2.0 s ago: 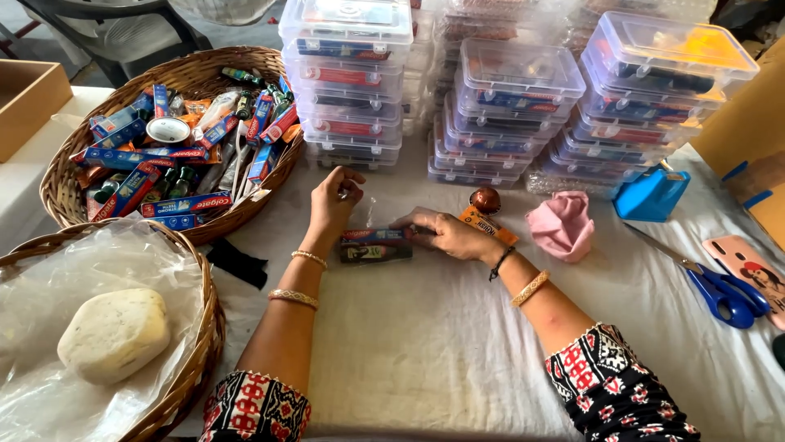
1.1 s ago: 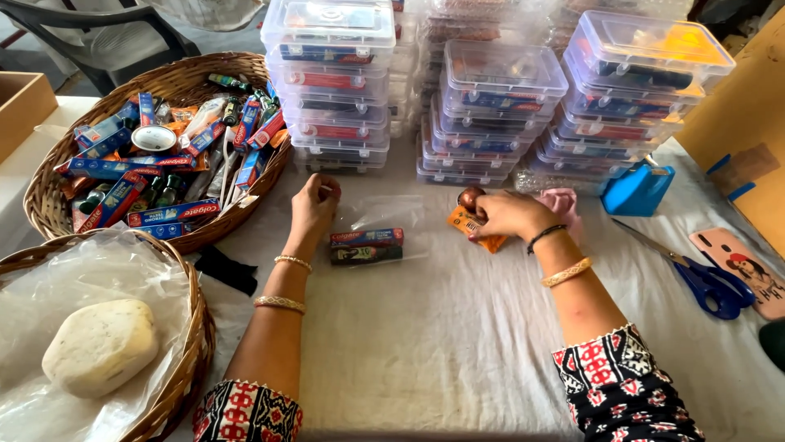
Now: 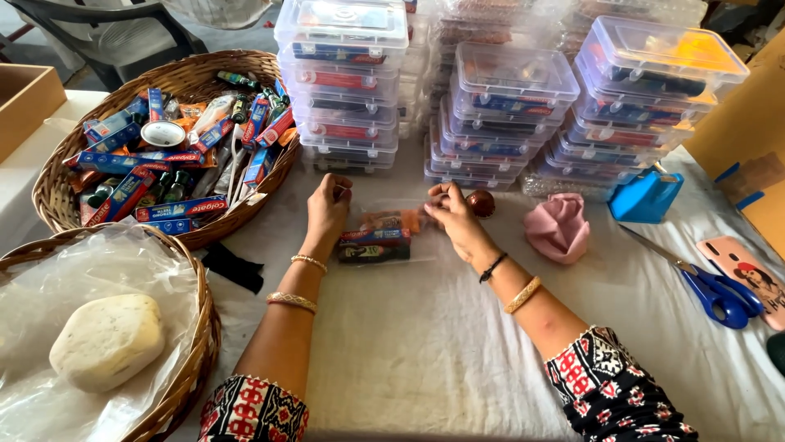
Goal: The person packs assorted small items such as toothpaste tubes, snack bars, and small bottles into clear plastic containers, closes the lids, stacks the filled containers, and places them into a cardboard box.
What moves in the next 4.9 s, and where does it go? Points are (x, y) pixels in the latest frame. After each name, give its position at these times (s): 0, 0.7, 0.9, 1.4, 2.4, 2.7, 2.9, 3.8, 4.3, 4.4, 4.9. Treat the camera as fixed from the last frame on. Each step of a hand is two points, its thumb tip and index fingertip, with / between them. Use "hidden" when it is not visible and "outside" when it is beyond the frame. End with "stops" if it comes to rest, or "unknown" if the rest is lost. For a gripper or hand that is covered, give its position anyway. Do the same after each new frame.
orange sachet: (392, 222) (366, 221) (366, 221) (366, 221) (363, 214) (362, 214) (362, 214) (360, 215) (350, 217) (348, 217) (336, 220)
small round copper-colored item: (481, 204) (481, 204) (481, 204) (477, 199) (398, 203) (394, 204) (391, 204) (387, 208) (382, 210) (382, 210) hidden
left hand: (348, 192)/(347, 184) (339, 191)/(339, 185) (342, 194)/(342, 186) (345, 193)/(345, 187) (349, 195)/(347, 188) (349, 196)/(347, 189) (350, 196)/(347, 189) (350, 197)/(348, 190) (364, 199)/(355, 190) (365, 199)/(357, 188) (412, 230)/(399, 193)
right hand: (426, 208)/(430, 195) (427, 196)/(408, 184) (425, 193)/(406, 184) (472, 207)/(476, 186) (413, 215)/(414, 206) (414, 215)/(401, 204) (415, 216)/(400, 211) (408, 226)/(397, 217) (408, 215)/(405, 218) (410, 214)/(411, 215) (418, 215)/(422, 201)

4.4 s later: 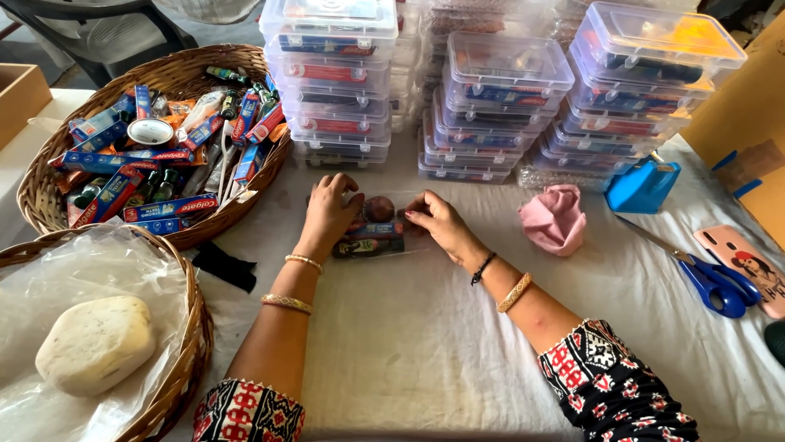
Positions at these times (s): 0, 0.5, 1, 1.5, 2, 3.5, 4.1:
clear plastic pouch of toiletries: (372, 228) (365, 226) (368, 226) (370, 222) (389, 227) (409, 224) (410, 218)
left hand: (361, 197)/(352, 186) (409, 228)/(396, 191) (413, 231)/(402, 205) (411, 231)/(409, 205) (405, 228)/(411, 197) (405, 222)/(412, 204) (401, 226)/(409, 208)
right hand: (408, 212)/(408, 212) (416, 212)/(420, 198) (420, 223)/(411, 218) (448, 211)/(451, 207) (520, 168)/(532, 165) outside outside

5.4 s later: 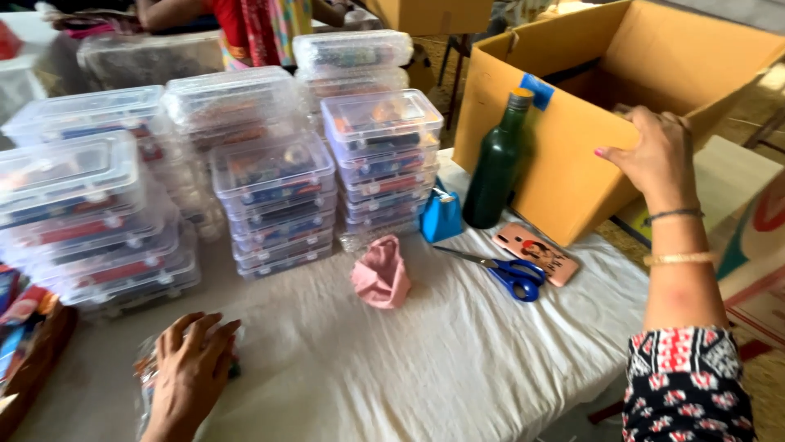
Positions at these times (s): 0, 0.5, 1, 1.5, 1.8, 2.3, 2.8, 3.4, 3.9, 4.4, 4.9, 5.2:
clear plastic pouch of toiletries: (178, 362) (176, 382) (184, 366) (218, 323) stops
large yellow-brown cardboard box: (613, 104) (568, 120) (608, 114) (667, 106) (686, 97) (683, 89) (679, 92) (667, 81) (648, 86) (641, 88) (645, 89) (654, 97)
clear plastic hinged container: hidden hidden hidden hidden hidden hidden hidden hidden hidden hidden (710, 75) outside
left hand: (231, 346)/(234, 324) (238, 346)/(244, 325) (239, 343)/(247, 320) (308, 310)/(321, 285) (433, 262)/(453, 236) (612, 188)/(661, 121) (634, 196)/(653, 143) (627, 192)/(652, 151) (639, 193)/(670, 170) (631, 194)/(669, 160) (629, 192)/(658, 166) (627, 198)/(655, 160)
right hand: (594, 154)/(622, 129) (595, 170)/(610, 164) unknown

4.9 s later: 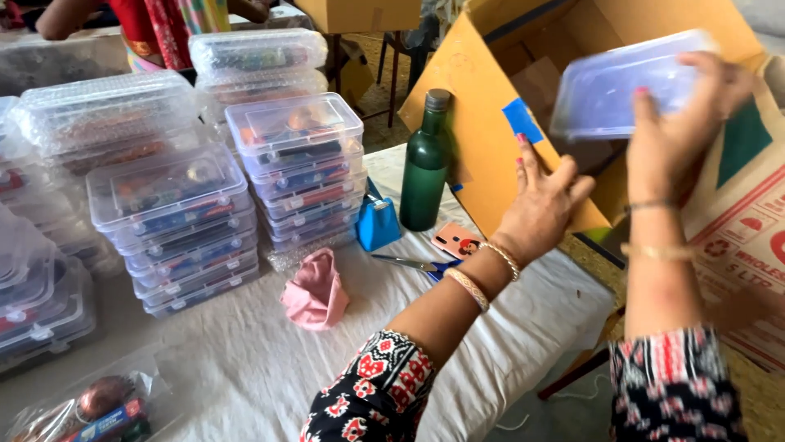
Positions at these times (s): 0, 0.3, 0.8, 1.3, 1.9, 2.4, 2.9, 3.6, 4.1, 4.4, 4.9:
large yellow-brown cardboard box: (570, 98) (577, 106) (583, 108) (571, 99) (577, 99) (573, 97) (573, 103) (558, 116) (546, 136) stops
clear plastic hinged container: (632, 86) (719, 321) (368, 350) (368, 350) (368, 350) (368, 350) (368, 350) (368, 350) (368, 350) (368, 350) (333, 356)
clear plastic hinged container: hidden hidden hidden hidden hidden (609, 109) (636, 116) (634, 57) (687, 148) (612, 283) (570, 348)
left hand: (562, 207)/(588, 179) (560, 212)/(585, 174) (563, 217)/(584, 171) (559, 213)/(580, 180) (563, 208)/(587, 182) (569, 219)/(591, 186) (555, 197)/(544, 144) (514, 182)/(515, 131) (350, 371)/(348, 342) (362, 432)/(365, 346) outside/(301, 367)
right hand: (640, 105)/(679, 77) (752, 359)/(784, 353) (524, 327)/(508, 317) (585, 70)/(601, 50) (550, 123)/(553, 131) (593, 136)/(604, 121) (615, 136)/(629, 127) (612, 86)/(626, 78) (653, 232)/(669, 239) (603, 346)/(614, 351) (552, 363)/(566, 346)

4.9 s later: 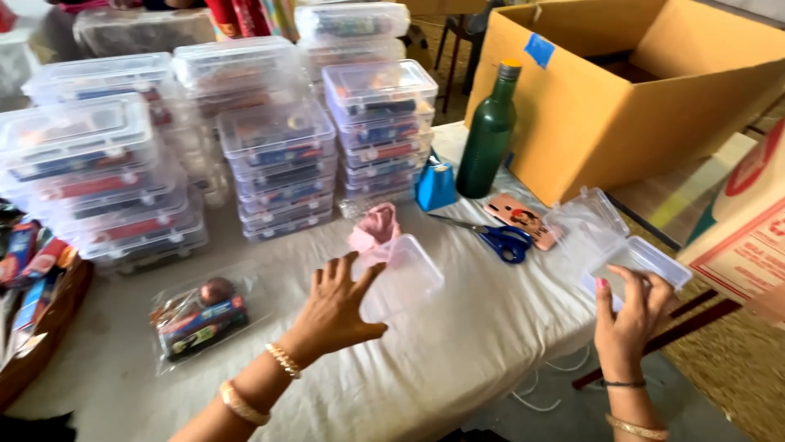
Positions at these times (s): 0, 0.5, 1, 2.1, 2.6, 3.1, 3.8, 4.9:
small Colgate toothpaste box: (202, 322) (202, 322) (202, 322) (202, 322) (202, 322) (202, 322) hidden (180, 327)
clear plastic hinged container: (395, 280) (337, 294) (359, 270) (324, 250) (291, 254) (296, 264) (270, 300) (315, 298)
clear plastic hinged container: (613, 252) (563, 245) stops
pink cloth: (375, 232) (379, 234) (301, 267) (339, 241) (352, 261) (346, 239) (338, 250) (400, 213)
left hand: (382, 333)/(381, 265) (329, 361)/(313, 290) (337, 343)/(299, 278) (313, 315)/(286, 280) (271, 313)/(248, 271) (268, 313)/(250, 265) (191, 278)/(207, 280) (255, 288)/(237, 264)
right hand: (593, 283)/(608, 269) (360, 245)/(354, 227) (308, 301)/(294, 275) (362, 227)/(320, 217) (350, 251)/(353, 221) (324, 290)/(320, 224) (355, 260)/(341, 246) (361, 230)/(364, 206)

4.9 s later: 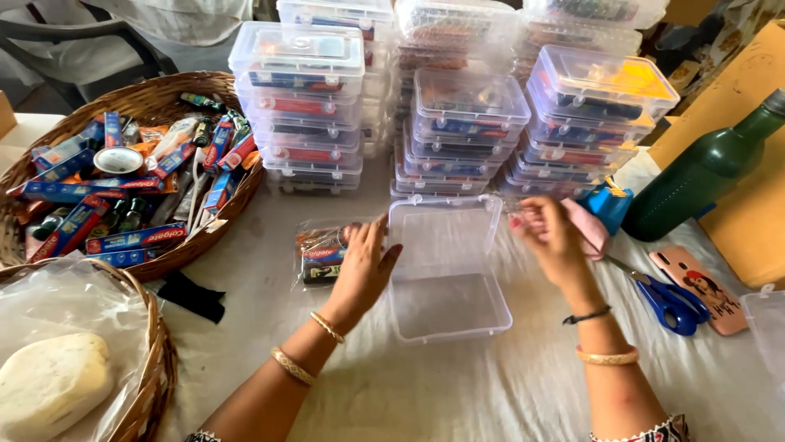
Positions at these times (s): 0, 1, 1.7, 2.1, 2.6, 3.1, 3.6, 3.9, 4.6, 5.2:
clear plastic pouch of toiletries: (326, 254) (350, 200) (431, 283) (447, 288) (432, 290) stops
small Colgate toothpaste box: (323, 255) hidden hidden (445, 289) (430, 290) stops
orange sachet: (319, 238) hidden (409, 263) hidden hidden hidden (413, 275) (407, 273) hidden hidden
clear plastic hinged container: (446, 276) (459, 257) (433, 258) (435, 259) (437, 262) (436, 262) (434, 263) (436, 262) (439, 290) (438, 286)
left hand: (395, 246)/(387, 217) (349, 214)/(354, 201) (480, 311)/(486, 274) (429, 300)/(431, 271) (412, 306)/(413, 277) (401, 312)/(407, 275) (401, 307)/(403, 274) (394, 247)/(374, 212) (415, 311)/(410, 282) (408, 334)/(434, 268)
right hand: (512, 227)/(524, 204) (496, 234)/(504, 219) (478, 239)/(480, 228) (478, 238)/(482, 225) (458, 300)/(453, 261) (463, 317)/(455, 261) (476, 297)/(473, 287) (480, 279)/(478, 275) (494, 287)/(498, 273) (476, 332)/(492, 299)

